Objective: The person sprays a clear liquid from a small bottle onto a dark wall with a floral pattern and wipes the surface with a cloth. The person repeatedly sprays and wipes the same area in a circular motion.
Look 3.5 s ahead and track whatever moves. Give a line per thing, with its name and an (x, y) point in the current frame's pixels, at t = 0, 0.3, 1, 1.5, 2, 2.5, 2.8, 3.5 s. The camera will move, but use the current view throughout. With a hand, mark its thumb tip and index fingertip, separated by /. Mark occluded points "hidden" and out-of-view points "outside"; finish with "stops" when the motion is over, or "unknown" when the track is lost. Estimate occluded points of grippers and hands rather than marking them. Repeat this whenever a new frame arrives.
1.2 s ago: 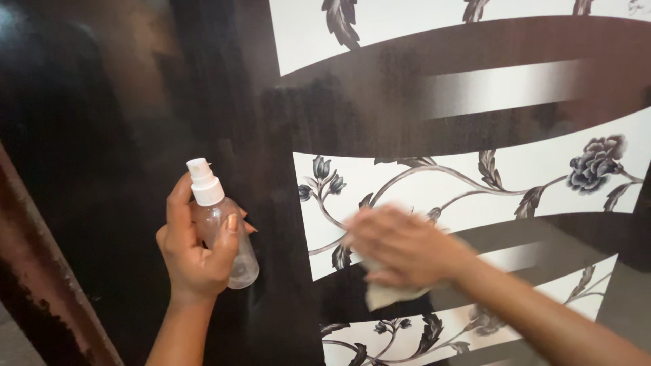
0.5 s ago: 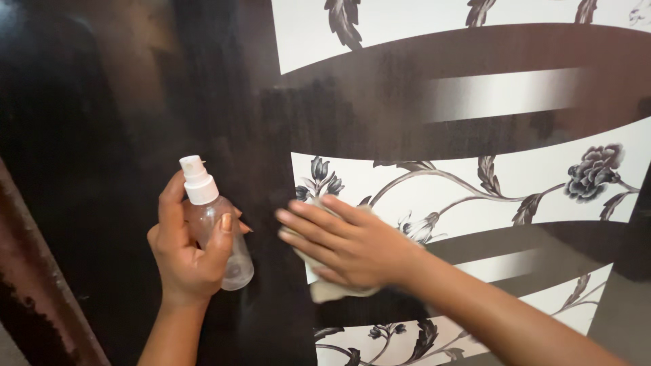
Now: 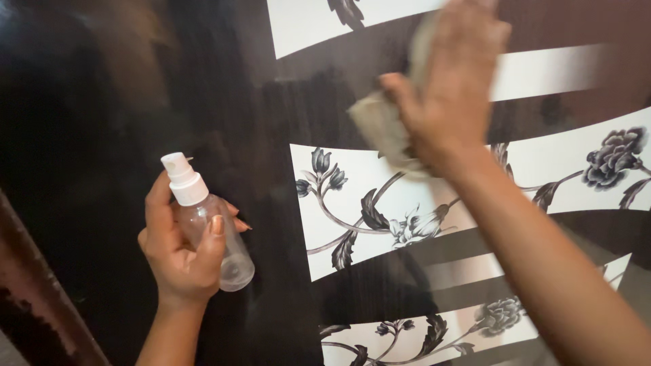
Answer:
beige cleaning cloth: (412, 102) (313, 225) (305, 161) (381, 108) (327, 263) (497, 93) (543, 113) (438, 156)
right hand: (383, 74)/outside (280, 252)/(268, 177) (264, 218)/(274, 122) (352, 147)/(358, 82) (314, 311)/(275, 267) (461, 93)/(497, 26) (531, 85)/(588, 37) (404, 201)/(408, 139)

